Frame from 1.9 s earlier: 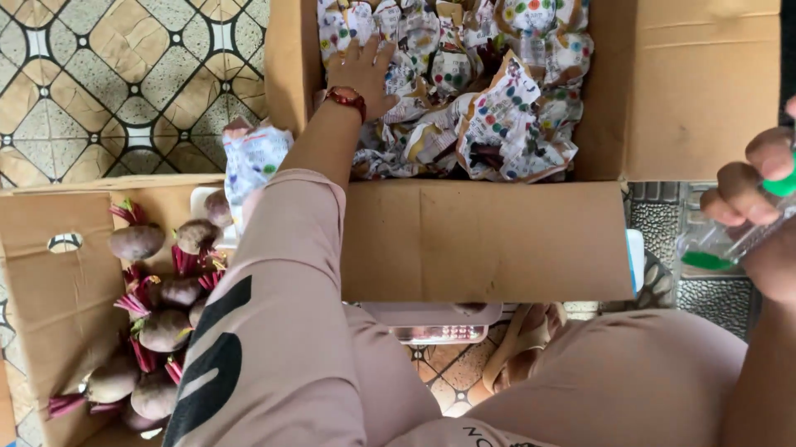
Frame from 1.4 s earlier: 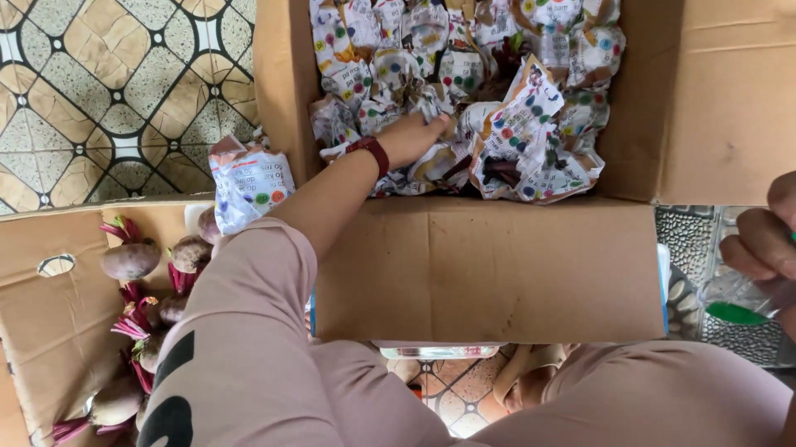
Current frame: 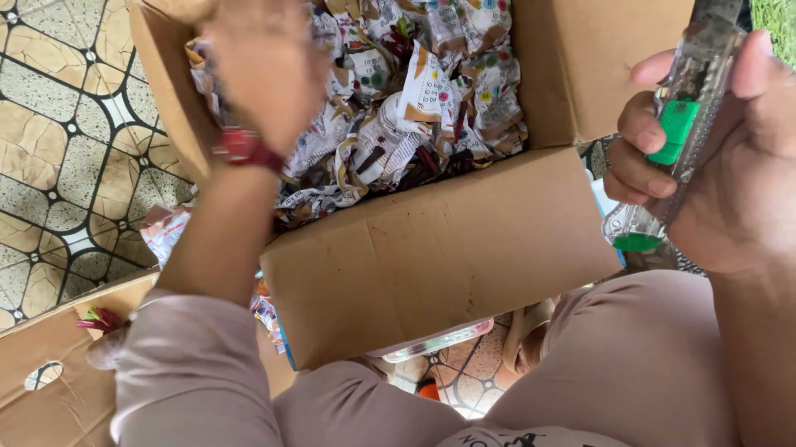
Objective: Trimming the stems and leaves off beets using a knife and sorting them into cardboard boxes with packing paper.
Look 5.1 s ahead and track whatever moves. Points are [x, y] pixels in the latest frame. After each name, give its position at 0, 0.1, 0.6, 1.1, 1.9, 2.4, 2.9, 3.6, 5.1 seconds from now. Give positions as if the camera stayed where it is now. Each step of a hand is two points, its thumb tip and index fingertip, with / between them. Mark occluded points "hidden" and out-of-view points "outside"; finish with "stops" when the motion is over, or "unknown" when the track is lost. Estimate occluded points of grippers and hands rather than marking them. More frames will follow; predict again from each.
clear and green utility knife: [682, 118] [678, 118] [700, 114] [711, 111] [717, 115] [763, 203] [780, 346] outside outside
large beet with red stems and green leaves: hidden hidden hidden [394, 86] [395, 90] [349, 92] [244, 260] outside outside
left hand: [302, 47]/[301, 9] [392, 78]/[406, 54] [411, 115]/[385, 115] [387, 89]/[364, 84] [425, 102]/[371, 86] [351, 80]/[344, 94] [175, 261]/[210, 252] outside outside/[165, 379]
right hand: [763, 44]/[653, 72] [760, 41]/[654, 75] [783, 45]/[674, 79] outside/[684, 75] outside/[689, 78] outside/[750, 169] outside outside/[413, 441] outside

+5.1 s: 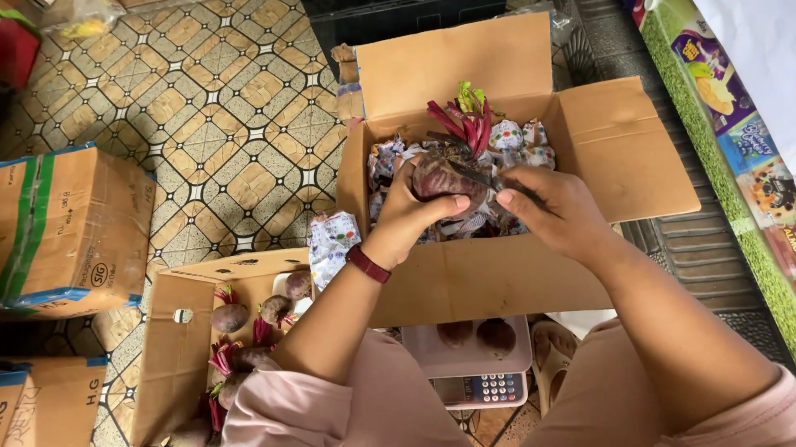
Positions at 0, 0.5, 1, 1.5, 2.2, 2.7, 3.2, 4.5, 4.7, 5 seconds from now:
clear and green utility knife: [495, 184] [503, 182] [511, 185] [512, 186] [512, 185] [515, 182] [518, 179] [512, 172] [520, 169] [500, 179]
large beet with red stems and green leaves: [448, 180] [450, 187] [452, 189] [453, 188] [455, 193] [437, 184] [465, 178] [447, 189] [442, 181] [421, 164]
left hand: [470, 201]/[443, 161] [465, 210]/[448, 168] [465, 211]/[451, 170] [470, 212]/[450, 165] [474, 213]/[455, 176] [469, 180]/[436, 171] [456, 166]/[436, 162] [459, 180]/[434, 186] [466, 200]/[420, 175] [430, 191]/[401, 139]
right hand: [506, 194]/[501, 194] [506, 186]/[503, 181] [501, 188]/[505, 181] [504, 187]/[504, 185] [504, 190]/[504, 187] [514, 164]/[510, 178] [480, 177]/[491, 189] [513, 189]/[514, 192] [516, 184]/[518, 187] [504, 183]/[500, 192]

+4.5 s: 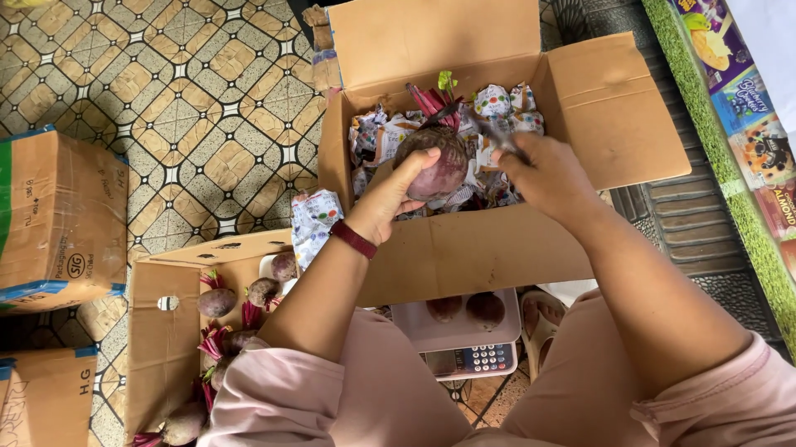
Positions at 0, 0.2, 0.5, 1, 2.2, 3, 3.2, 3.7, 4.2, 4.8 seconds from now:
large beet with red stems and green leaves: [432, 161] [426, 153] [403, 135] [412, 140] [437, 141] [428, 148] [427, 148] [429, 149] [424, 146] [420, 142]
left hand: [441, 151]/[418, 159] [451, 172]/[403, 147] [414, 164]/[379, 108] [423, 127]/[403, 132] [473, 172]/[423, 120] [442, 185]/[418, 124] [441, 185]/[416, 123] [435, 181]/[418, 126] [436, 167]/[420, 130] [444, 177]/[401, 117]
right hand: [501, 157]/[503, 161] [505, 152]/[507, 155] [491, 151]/[487, 162] [473, 158]/[474, 147] [493, 145]/[482, 143] [503, 149]/[501, 135] stops

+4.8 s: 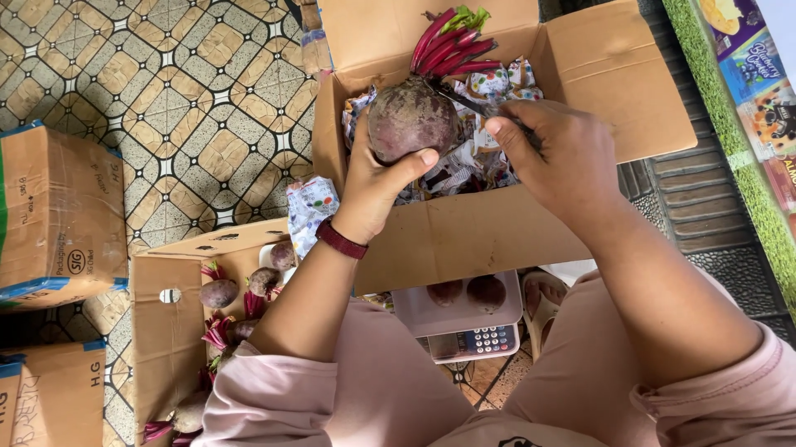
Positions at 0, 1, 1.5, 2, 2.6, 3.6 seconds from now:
clear and green utility knife: [495, 113] [491, 115] [495, 119] [493, 118] [489, 121] [527, 114]
large beet with red stems and green leaves: [413, 124] [415, 129] [408, 127] [400, 122] [406, 128] [379, 114]
left hand: [440, 160]/[392, 99] [431, 143]/[413, 116] [416, 139]/[407, 119] [423, 144]/[388, 112] [393, 130]/[411, 125] [414, 144]/[338, 88]
right hand: [499, 123]/[499, 115] [487, 122]/[504, 105] [498, 125]/[501, 118] [490, 128]/[502, 110] [489, 126]/[492, 122] [534, 103]/[512, 105]

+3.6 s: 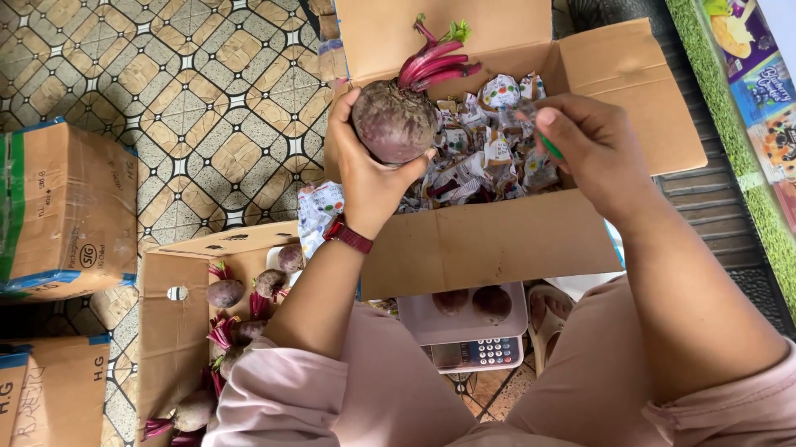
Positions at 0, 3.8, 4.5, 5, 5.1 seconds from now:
clear and green utility knife: [537, 127] hidden hidden hidden [787, 67]
left hand: [426, 152]/[356, 94] [507, 117]/[474, 117] [504, 123]/[472, 113] [498, 121]/[467, 106] [497, 118]/[471, 97]

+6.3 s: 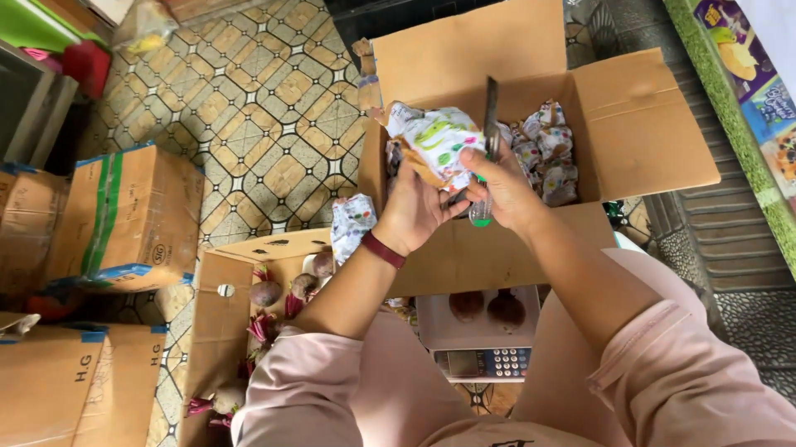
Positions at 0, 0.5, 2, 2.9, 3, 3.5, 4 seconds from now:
clear and green utility knife: [488, 151] [475, 162] [517, 154] [524, 156] [527, 155] [552, 145] [538, 147]
dark beet with long red stems: hidden hidden [471, 142] [504, 143] [506, 141] [513, 117] [486, 129]
white wrapping paper with colored dots: [438, 143] [424, 131] [462, 119] [474, 136] [477, 135] [420, 141] [413, 148]
left hand: [412, 146]/[450, 155] [445, 138]/[417, 144] [442, 131]/[448, 143] [447, 133]/[450, 139] [449, 137]/[448, 136] [404, 129]/[372, 126] [477, 143]/[473, 136]
right hand: [458, 145]/[478, 143] [444, 172]/[467, 142] [502, 126]/[494, 148] [505, 122]/[513, 148] [514, 123]/[518, 149] [550, 116]/[539, 138] [503, 144]/[512, 148]

